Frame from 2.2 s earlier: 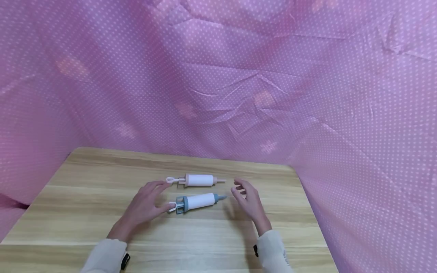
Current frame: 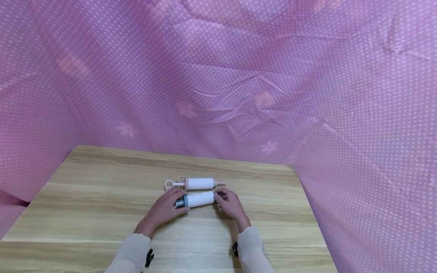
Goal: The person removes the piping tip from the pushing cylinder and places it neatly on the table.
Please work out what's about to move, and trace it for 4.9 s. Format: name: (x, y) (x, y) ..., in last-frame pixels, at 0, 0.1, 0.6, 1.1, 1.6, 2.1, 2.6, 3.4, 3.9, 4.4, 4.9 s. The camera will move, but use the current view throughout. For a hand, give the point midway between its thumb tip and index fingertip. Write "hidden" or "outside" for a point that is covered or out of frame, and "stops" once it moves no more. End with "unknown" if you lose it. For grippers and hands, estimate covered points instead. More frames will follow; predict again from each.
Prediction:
white and blue piping syringe: (198, 199) (197, 199) (198, 199) (197, 197) (196, 192) (195, 190) (192, 189) stops
blue screw collar: (215, 196) (215, 197) (215, 196) (215, 195) (217, 191) (216, 190) stops
left hand: (186, 200) (187, 201) (189, 200) (187, 197) (187, 191) (185, 189) (180, 188) stops
right hand: (212, 192) (211, 193) (211, 193) (211, 192) (212, 186) (212, 185) (210, 186) (207, 189) (210, 182) stops

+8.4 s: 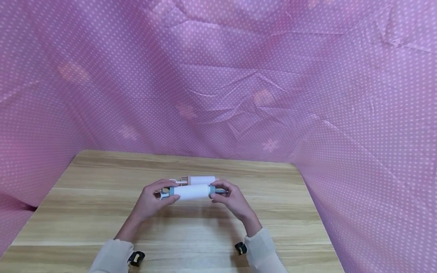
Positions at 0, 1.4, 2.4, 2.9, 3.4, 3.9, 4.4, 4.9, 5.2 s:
white and blue piping syringe: (188, 192) (167, 198) (165, 204) (166, 202) (159, 202) stops
blue screw collar: (212, 190) (215, 190) (213, 192) (214, 192) (212, 189) (209, 187) (206, 187) (202, 190) (198, 194)
left hand: (175, 190) (157, 198) (154, 200) (153, 196) (159, 192) (175, 191) (188, 191) (195, 192) (198, 193)
right hand: (207, 190) (212, 189) (210, 191) (211, 190) (210, 188) (206, 187) (204, 187) (199, 190) (195, 193)

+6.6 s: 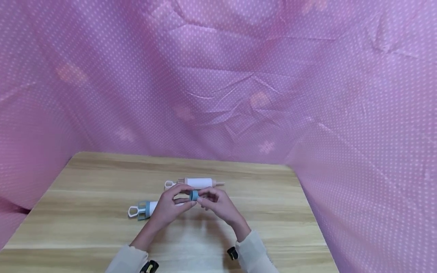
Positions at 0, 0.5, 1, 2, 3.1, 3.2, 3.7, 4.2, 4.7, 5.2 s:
thin blue piping tip: hidden (200, 196) (203, 198) (203, 199) (191, 201) (191, 201) (190, 201) (190, 202) (192, 203) (194, 200)
right hand: (195, 197) (201, 196) (205, 196) (202, 199) (197, 200) (197, 200) (197, 201) (197, 198) stops

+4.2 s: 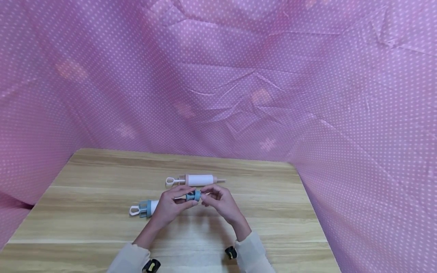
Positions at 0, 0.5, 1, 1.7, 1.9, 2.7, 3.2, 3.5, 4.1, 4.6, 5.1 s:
blue screw collar: (197, 195) (199, 196) (200, 194) (208, 191) (213, 190) (226, 192) (230, 197) (232, 199) (232, 202) stops
thin blue piping tip: (190, 197) (192, 198) (194, 196) (200, 194) (200, 194) (213, 196) (215, 200) (215, 202) (215, 205) stops
left hand: (193, 194) (195, 195) (193, 190) (193, 191) (194, 190) (207, 194) (209, 198) (210, 199) stops
right hand: (198, 194) (197, 194) (198, 192) (206, 188) (210, 188) (221, 191) (225, 195) (227, 197) (226, 200) stops

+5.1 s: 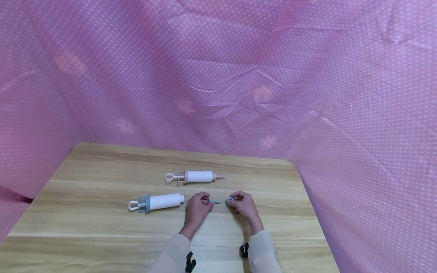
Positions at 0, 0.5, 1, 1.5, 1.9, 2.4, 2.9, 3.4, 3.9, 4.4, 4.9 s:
left hand: (210, 199) (209, 196) (200, 181) (183, 171) (181, 172) (183, 173) (187, 175) (187, 173) (187, 172) (185, 178) (183, 180)
right hand: (226, 199) (229, 193) (224, 183) (217, 176) (213, 173) (210, 175) (211, 176) (214, 175) (219, 176) (218, 179) (217, 180)

